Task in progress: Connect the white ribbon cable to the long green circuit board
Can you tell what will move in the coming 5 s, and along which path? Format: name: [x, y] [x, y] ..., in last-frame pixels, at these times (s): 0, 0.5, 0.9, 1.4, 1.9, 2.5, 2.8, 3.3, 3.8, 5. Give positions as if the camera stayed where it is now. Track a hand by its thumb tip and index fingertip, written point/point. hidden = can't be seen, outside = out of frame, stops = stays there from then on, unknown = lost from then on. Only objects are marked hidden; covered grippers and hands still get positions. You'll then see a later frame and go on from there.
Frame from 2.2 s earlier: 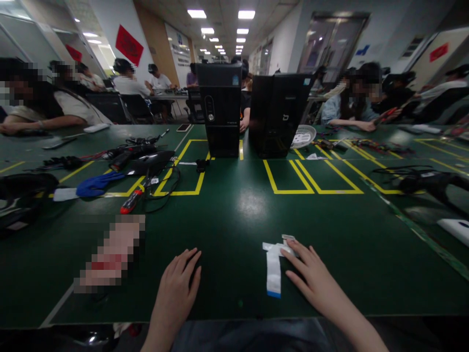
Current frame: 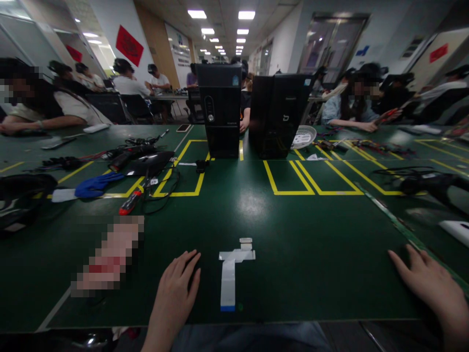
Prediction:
long green circuit board: hidden hidden hidden [253, 223] [225, 228] stops
left hand: [198, 271]/[199, 254] [198, 270]/[200, 254] [198, 271]/[200, 254] [197, 270]/[200, 254] [197, 270]/[200, 254] [198, 270]/[200, 254] [198, 270]/[200, 254] [243, 262]/[249, 248] [255, 269]/[258, 250] [254, 267]/[258, 248]

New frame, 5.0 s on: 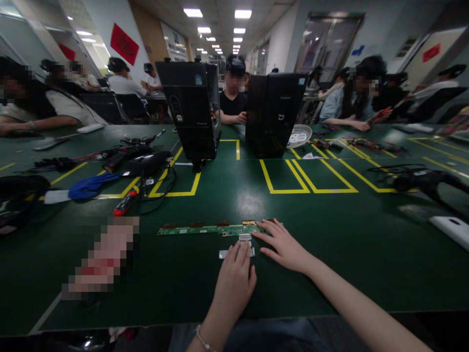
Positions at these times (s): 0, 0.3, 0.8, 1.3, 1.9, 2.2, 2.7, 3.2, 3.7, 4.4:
left hand: [250, 266]/[253, 246] [250, 266]/[253, 246] [250, 265]/[252, 245] [250, 265]/[252, 245] [248, 268]/[252, 245] [249, 269]/[252, 246] [248, 257]/[252, 240] [192, 267]/[193, 253] stops

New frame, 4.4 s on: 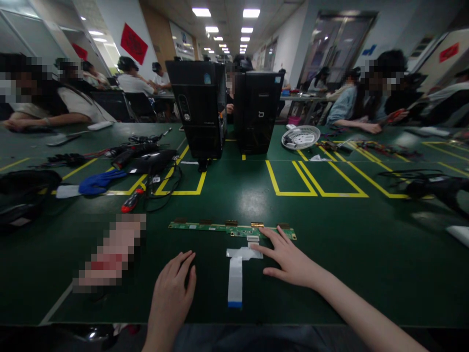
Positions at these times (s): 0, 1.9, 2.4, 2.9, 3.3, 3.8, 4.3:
white ribbon cable with blue tip: [237, 266] [385, 223] [385, 226] [385, 229] [358, 240] [255, 261] [235, 272]
long green circuit board: [232, 229] [410, 220] stops
right hand: [264, 273]/[251, 246] [400, 244]/[414, 240] unknown

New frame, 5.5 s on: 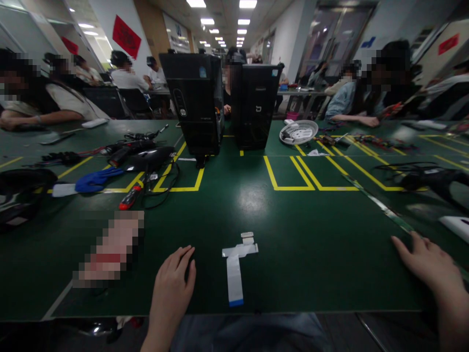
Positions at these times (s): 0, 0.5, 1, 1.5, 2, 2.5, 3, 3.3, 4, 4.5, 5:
long green circuit board: hidden [350, 219] [282, 213] [243, 222] [231, 227] [229, 231] [230, 231] [230, 229] [230, 225] stops
left hand: [194, 262]/[194, 249] [193, 262]/[194, 249] [193, 262]/[195, 249] [194, 262]/[195, 249] [193, 262]/[195, 249] [194, 261]/[196, 249] [244, 257]/[250, 242] [247, 258]/[251, 243] [256, 267]/[259, 250] [257, 265]/[257, 244] [259, 264]/[258, 243]

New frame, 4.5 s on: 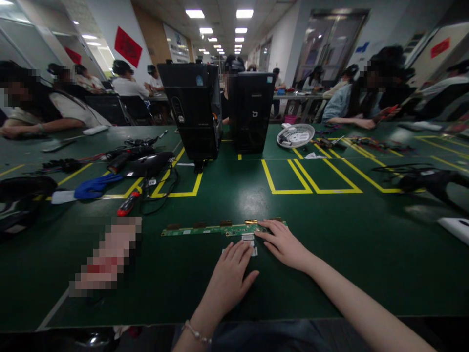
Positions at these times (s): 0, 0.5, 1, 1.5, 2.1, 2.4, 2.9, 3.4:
left hand: [255, 271]/[254, 249] [257, 270]/[256, 247] [258, 270]/[254, 247] [257, 269]/[255, 246] [254, 268]/[256, 246] [254, 265]/[256, 245] [207, 264]/[210, 248] [204, 263]/[206, 250]
right hand: [267, 242]/[255, 234] [267, 242]/[256, 234] [267, 243]/[255, 235] [267, 243]/[255, 235] [268, 244]/[255, 235] [267, 244]/[255, 234] [264, 248]/[251, 238] [257, 262]/[245, 244]

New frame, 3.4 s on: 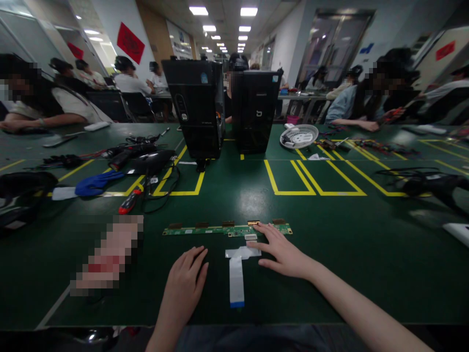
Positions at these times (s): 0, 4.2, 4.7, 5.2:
white ribbon cable with blue tip: [236, 266] hidden [388, 233] [317, 243]
long green circuit board: [227, 230] [406, 213] stops

